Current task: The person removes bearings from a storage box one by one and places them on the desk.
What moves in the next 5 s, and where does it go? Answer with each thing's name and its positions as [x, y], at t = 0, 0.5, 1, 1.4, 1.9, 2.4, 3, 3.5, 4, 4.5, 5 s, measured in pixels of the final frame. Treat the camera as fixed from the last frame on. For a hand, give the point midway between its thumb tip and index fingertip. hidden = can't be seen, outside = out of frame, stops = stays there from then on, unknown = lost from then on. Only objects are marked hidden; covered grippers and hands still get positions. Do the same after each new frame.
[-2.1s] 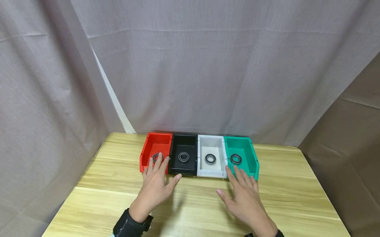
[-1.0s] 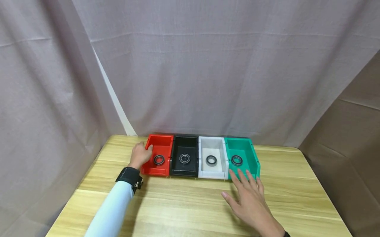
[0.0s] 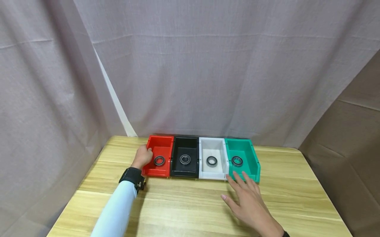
right hand: [230, 183] [225, 177] [207, 171] [188, 167] [175, 163] [169, 159] [165, 159] [163, 159] [165, 162] stops

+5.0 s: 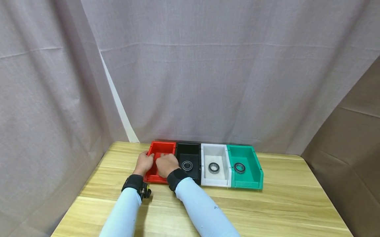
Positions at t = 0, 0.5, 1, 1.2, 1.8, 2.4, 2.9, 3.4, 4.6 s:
black and silver ball bearing: hidden hidden hidden hidden [156, 160] [157, 165] [156, 173] [157, 184] [154, 199]
right hand: [167, 166] [167, 167] [166, 168] [165, 167] [162, 161] [162, 164] [161, 173] [163, 183] [160, 200]

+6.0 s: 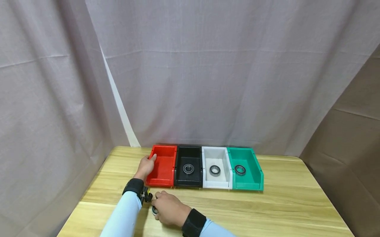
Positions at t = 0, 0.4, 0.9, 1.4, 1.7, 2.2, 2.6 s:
right hand: [162, 212] [160, 213] [159, 212] [159, 212] [159, 212] [162, 206] [180, 184]

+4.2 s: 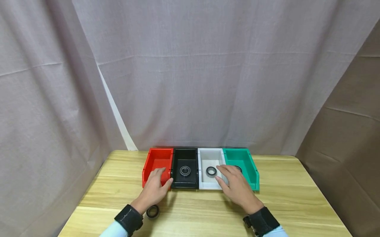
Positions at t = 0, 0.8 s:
left hand: [176, 172] [182, 158]

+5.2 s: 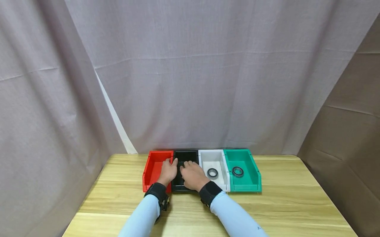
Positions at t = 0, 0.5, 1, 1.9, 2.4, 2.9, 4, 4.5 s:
black and silver ball bearing: [183, 169] [188, 177] [191, 191] [188, 204] [182, 213] stops
right hand: [189, 173] [192, 176] [195, 190] [191, 204] [187, 214] [188, 217] [186, 217] [194, 198]

